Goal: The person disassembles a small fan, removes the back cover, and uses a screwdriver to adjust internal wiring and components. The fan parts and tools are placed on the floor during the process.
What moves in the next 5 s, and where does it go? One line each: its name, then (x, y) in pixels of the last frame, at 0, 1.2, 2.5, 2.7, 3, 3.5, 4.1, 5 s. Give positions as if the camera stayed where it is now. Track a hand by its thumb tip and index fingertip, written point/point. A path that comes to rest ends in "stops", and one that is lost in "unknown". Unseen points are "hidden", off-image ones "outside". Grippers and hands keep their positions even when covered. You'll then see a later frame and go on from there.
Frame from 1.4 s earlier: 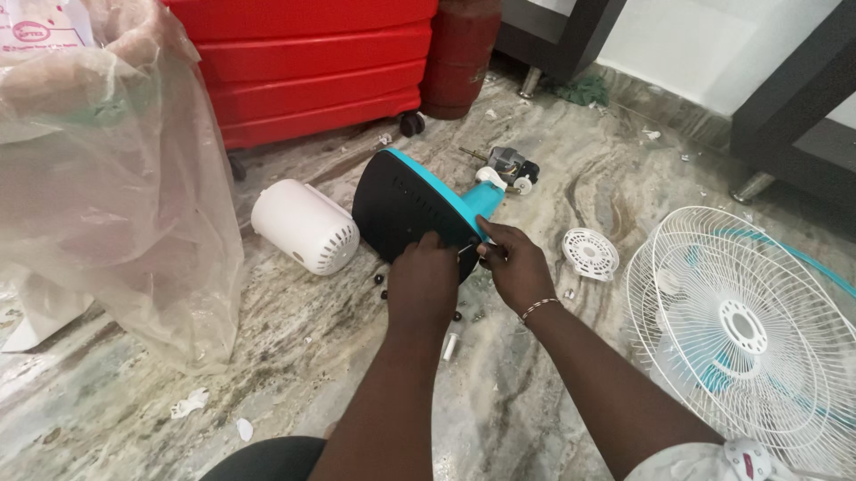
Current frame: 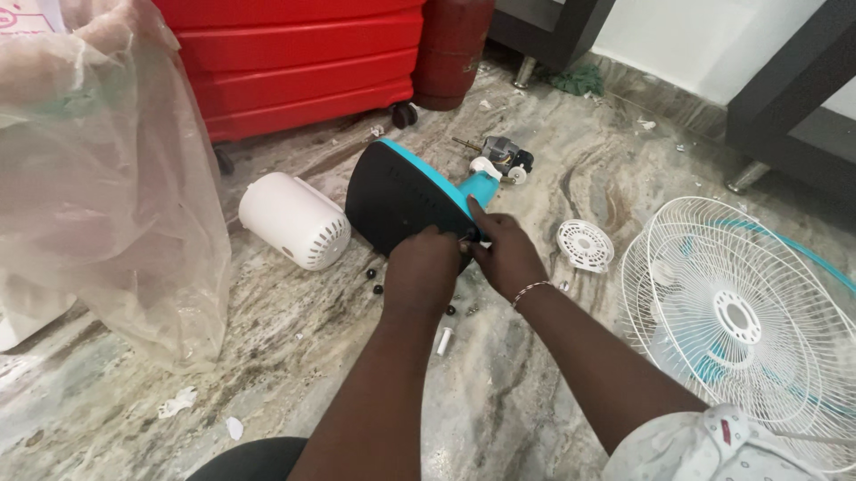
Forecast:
turquoise fan base with neck and motor: (452, 195) (450, 190) (441, 180) stops
yellow-handled screwdriver: (457, 242) (450, 233) (439, 220) (439, 226) (436, 227) (433, 220) (416, 241) (423, 239)
left hand: (447, 254)/(448, 256) (445, 236)/(436, 242) (429, 227)/(427, 230) (429, 229)/(436, 234) (439, 228)/(433, 242) (434, 223)/(425, 228) (434, 219)/(442, 230) (435, 222)/(430, 242)
right hand: (464, 249)/(467, 196) (454, 237)/(460, 185) (446, 225)/(450, 176) stops

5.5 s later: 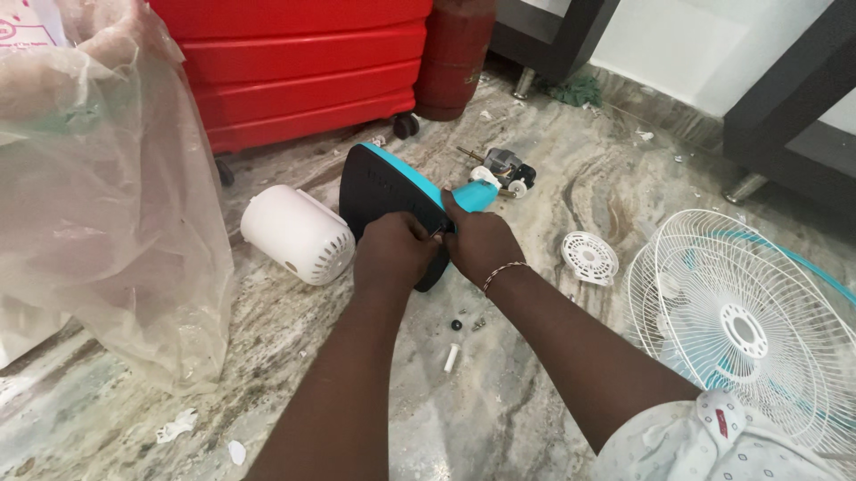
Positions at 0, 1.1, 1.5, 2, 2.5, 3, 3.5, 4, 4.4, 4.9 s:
yellow-handled screwdriver: (432, 237) (429, 235) (433, 234) (405, 273) (432, 231) stops
left hand: (441, 242)/(422, 244) (438, 240)/(419, 238) (418, 233)/(421, 239) (431, 231)/(438, 249) (433, 237)/(427, 235) (423, 234)/(422, 238) (426, 236)/(423, 237) (421, 238)/(418, 240) (422, 238)/(423, 238) (431, 237)/(420, 239)

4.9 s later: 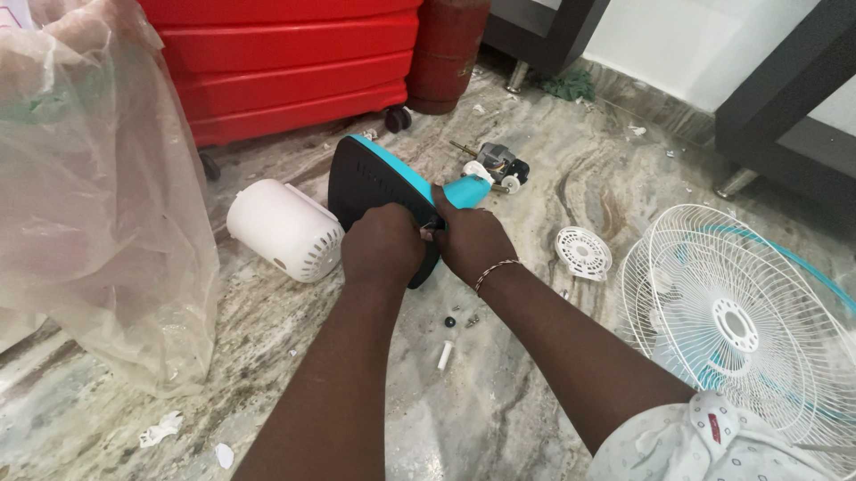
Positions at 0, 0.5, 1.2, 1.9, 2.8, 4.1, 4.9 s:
yellow-handled screwdriver: (424, 227) (424, 227) (425, 225) hidden hidden (413, 211) (388, 261)
left hand: (423, 234)/(412, 236) (420, 233)/(414, 234) (421, 233)/(407, 237) (428, 229)/(415, 235) (433, 218)/(427, 237) (433, 218)/(416, 232) (392, 277)/(382, 271)
right hand: (428, 234)/(433, 184) (430, 234)/(435, 183) (435, 235)/(435, 183) (439, 231)/(435, 185) (441, 226)/(437, 185) (446, 228)/(435, 183) (429, 240)/(432, 188)

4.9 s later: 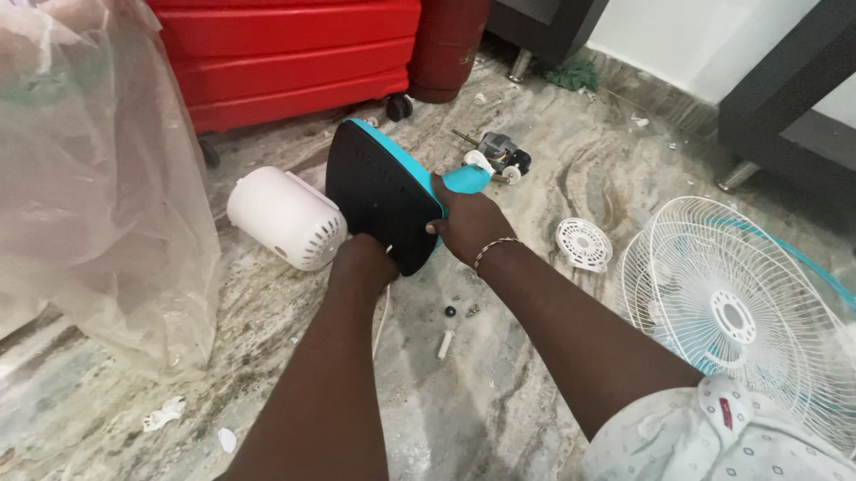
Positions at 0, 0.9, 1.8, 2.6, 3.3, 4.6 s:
turquoise fan base with neck and motor: (424, 175) (425, 181) (464, 173) (472, 189) (427, 211) (420, 215)
black vented base cover: (379, 195) (381, 197) (418, 210) (413, 226) (301, 268) (236, 291)
yellow-handled screwdriver: (388, 251) (376, 306) (393, 289) (385, 310) (187, 269) (432, 202)
left hand: (391, 267)/(381, 261) (383, 269)/(379, 275) (383, 254)/(385, 252) (371, 257)/(377, 254) (222, 173)/(205, 169) (376, 196)/(384, 207)
right hand: (430, 230)/(433, 177) (431, 234)/(438, 184) (483, 253)/(491, 201) (475, 246)/(488, 200) (361, 283)/(367, 247) (448, 216)/(442, 174)

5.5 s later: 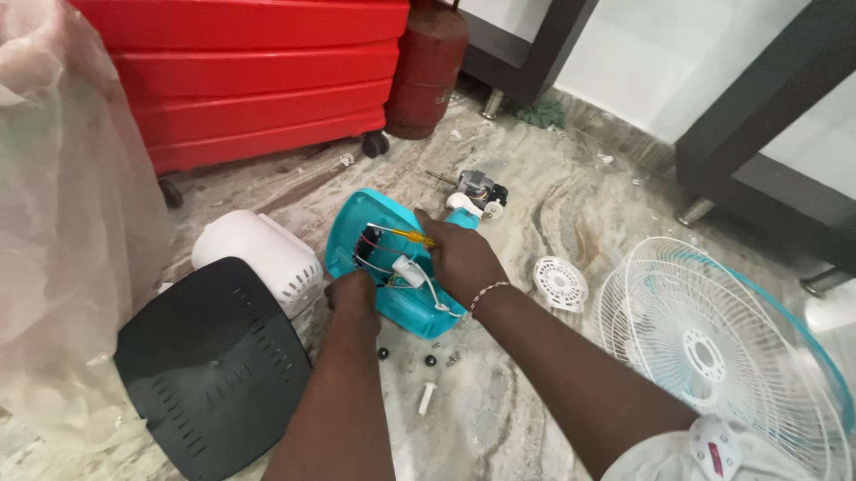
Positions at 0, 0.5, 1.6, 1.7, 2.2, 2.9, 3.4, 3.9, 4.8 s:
turquoise fan base with neck and motor: (401, 262) (410, 264) (490, 193) (489, 190) (473, 191) (473, 194) (465, 192) (465, 197) (474, 204)
yellow-handled screwdriver: (408, 235) (421, 239) (550, 131) (535, 111) (480, 158) (465, 155) hidden hidden hidden
left hand: (360, 266)/(353, 270) (365, 260)/(374, 260) (441, 158)/(429, 149) (439, 158)/(429, 149) (434, 157)/(425, 141) (433, 159)/(423, 149) (420, 162)/(414, 148) (425, 165)/(416, 150) (407, 143)/(427, 150)
right hand: (438, 248)/(414, 209) (452, 254)/(425, 214) (561, 158)/(586, 99) (547, 144)/(568, 79) (485, 174)/(478, 148) (473, 167)/(469, 150) (433, 164)/(452, 156) (444, 173)/(449, 165) (429, 164)/(427, 164)

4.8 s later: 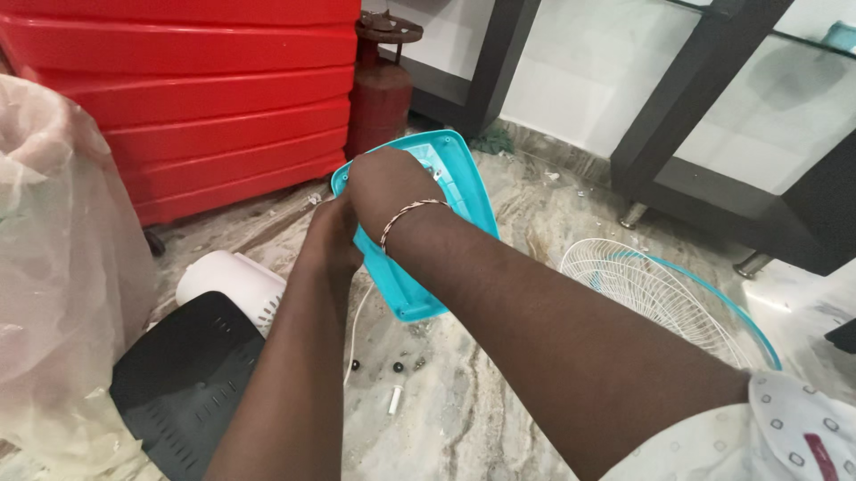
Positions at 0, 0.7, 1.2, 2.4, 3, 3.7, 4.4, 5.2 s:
yellow-handled screwdriver: hidden hidden hidden (418, 175) (384, 183) (389, 177) hidden hidden
left hand: (358, 180)/(376, 184) (374, 187)/(384, 182) (368, 175)/(376, 172) (374, 188)/(371, 180) (374, 189)/(371, 178) (377, 187)/(376, 178) (375, 190)/(375, 174) (378, 196)/(378, 181)
right hand: (373, 195)/(373, 195) (400, 212)/(385, 204) (402, 200)/(413, 192) (406, 179)/(415, 175) (403, 188)/(390, 176) (403, 181)/(412, 181) (380, 196)/(396, 190) (398, 205)/(392, 196)

